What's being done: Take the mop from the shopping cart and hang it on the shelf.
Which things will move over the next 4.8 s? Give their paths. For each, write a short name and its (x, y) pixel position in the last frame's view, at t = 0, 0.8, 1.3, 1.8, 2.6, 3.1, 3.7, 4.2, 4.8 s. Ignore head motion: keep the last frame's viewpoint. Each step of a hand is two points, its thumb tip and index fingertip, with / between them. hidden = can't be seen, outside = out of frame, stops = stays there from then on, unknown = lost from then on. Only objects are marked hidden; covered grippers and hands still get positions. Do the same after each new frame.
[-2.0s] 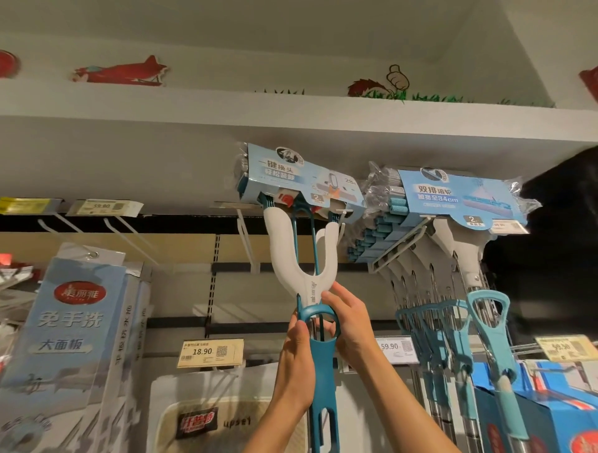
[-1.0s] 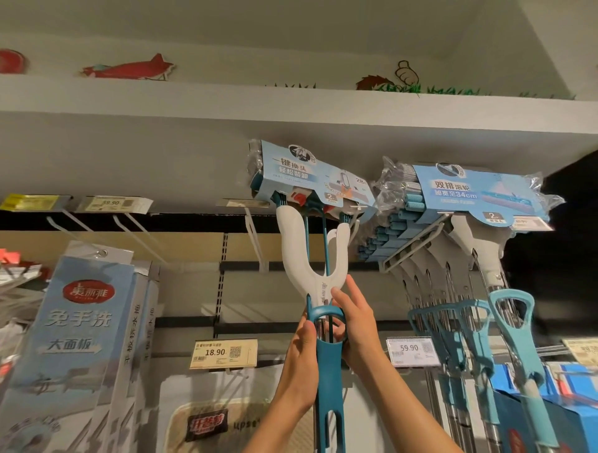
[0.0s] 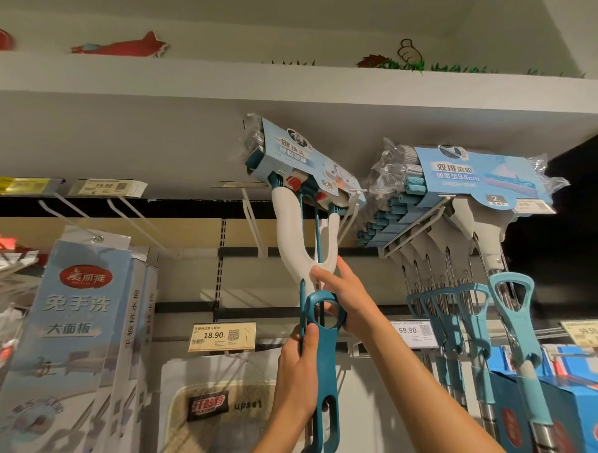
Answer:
teal and white sponge mop: (325, 355) (325, 347) (328, 346) (323, 341) (301, 339) (297, 340) (301, 336) (300, 341) (298, 347)
left hand: (312, 324)/(318, 345) (315, 320)/(318, 338) (320, 318)/(323, 339) (314, 317)/(322, 335) (289, 315)/(295, 320) (282, 315)/(294, 325) (293, 316)/(305, 331) (292, 321)/(305, 336) (293, 353)/(294, 346)
right hand: (311, 269)/(317, 252) (312, 270)/(316, 257) (316, 269)/(321, 255) (313, 276)/(319, 264) (293, 277)/(308, 268) (295, 302)/(293, 297) (303, 299)/(296, 307) (304, 305)/(297, 311) (307, 325)/(299, 331)

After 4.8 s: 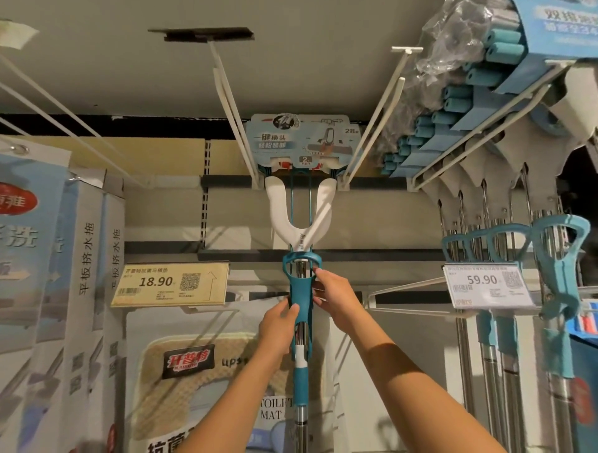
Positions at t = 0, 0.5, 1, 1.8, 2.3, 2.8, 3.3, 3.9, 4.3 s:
teal and white sponge mop: (301, 297) (301, 302) (296, 313) stops
left hand: (294, 304)/(296, 296) (286, 295)/(295, 301) (267, 325)/(292, 340) unknown
right hand: (314, 271)/(303, 278) (311, 274)/(304, 283) (313, 316)/(321, 293) unknown

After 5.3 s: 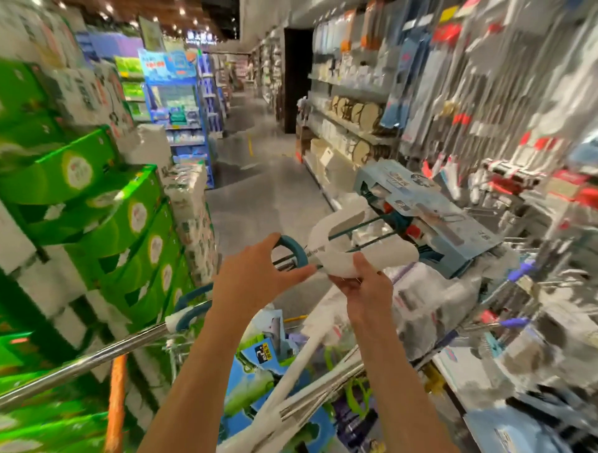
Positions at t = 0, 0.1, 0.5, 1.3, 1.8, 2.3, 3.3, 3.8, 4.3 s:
teal and white sponge mop: (213, 301) (227, 292) (382, 307) hidden hidden hidden hidden hidden hidden
left hand: (317, 266)/(285, 240) (340, 263)/(304, 230) (574, 300)/(476, 215) unknown
right hand: (351, 256)/(355, 252) (376, 251)/(381, 247) outside unknown

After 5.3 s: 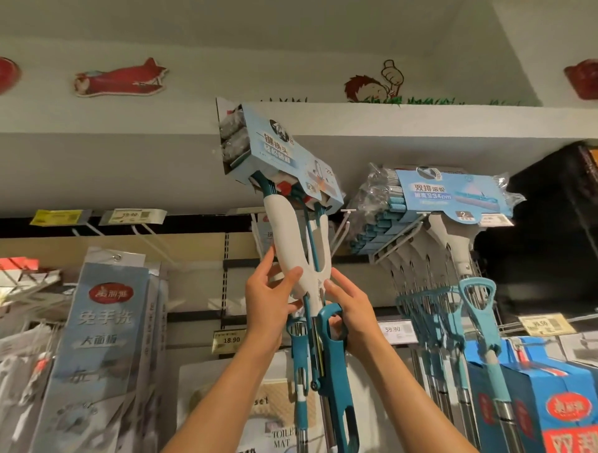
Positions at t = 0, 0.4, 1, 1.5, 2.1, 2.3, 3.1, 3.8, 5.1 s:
teal and white sponge mop: (335, 369) (332, 367) (331, 359) (340, 351) (331, 348) (328, 349) (321, 347) (307, 346) (303, 350)
left hand: (299, 271)/(275, 243) (298, 278)/(275, 253) (304, 275)/(285, 252) (315, 271)/(296, 249) (314, 273)/(298, 252) (312, 274)/(297, 253) (295, 279)/(290, 270) (286, 287)/(295, 288) (292, 311)/(298, 308)
right hand: (321, 283)/(316, 266) (321, 289)/(322, 268) (325, 287)/(321, 276) (331, 283)/(323, 281) (332, 286)/(332, 277) (330, 288)/(329, 281) (320, 285)/(324, 278) (314, 296)/(317, 281) (314, 311)/(316, 304)

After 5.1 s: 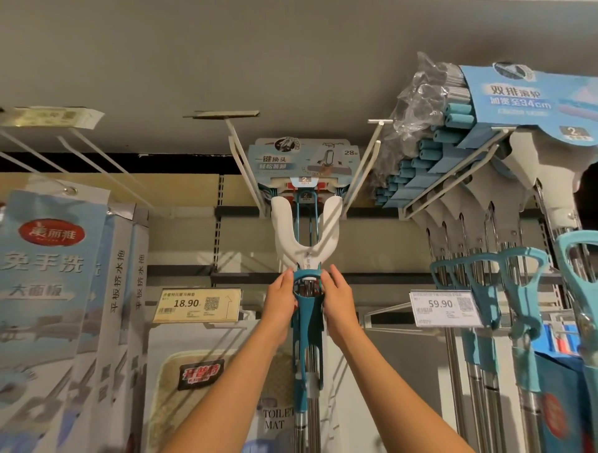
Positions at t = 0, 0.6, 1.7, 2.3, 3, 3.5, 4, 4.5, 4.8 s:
teal and white sponge mop: (309, 318) (304, 331) stops
left hand: (291, 270)/(301, 266) (281, 357)/(289, 335) unknown
right hand: (321, 272)/(325, 263) (324, 357)/(318, 334) unknown

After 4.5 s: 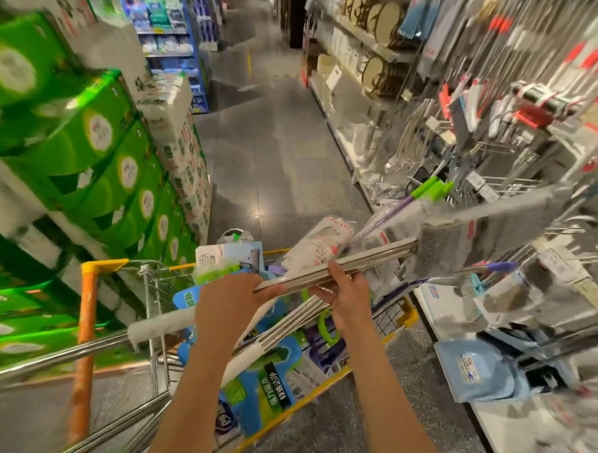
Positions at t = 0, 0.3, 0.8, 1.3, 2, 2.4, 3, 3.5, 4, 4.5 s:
steel-handled flat mop with wrapped gray head: (163, 325) (153, 291) (231, 294) (428, 393) hidden hidden hidden outside outside outside
left hand: (289, 283)/(248, 299) (287, 277)/(269, 276) (318, 341)/(335, 330) (512, 444)/outside outside unknown
right hand: (328, 264)/(330, 260) (358, 270)/(361, 265) (475, 367)/(465, 368) outside outside unknown

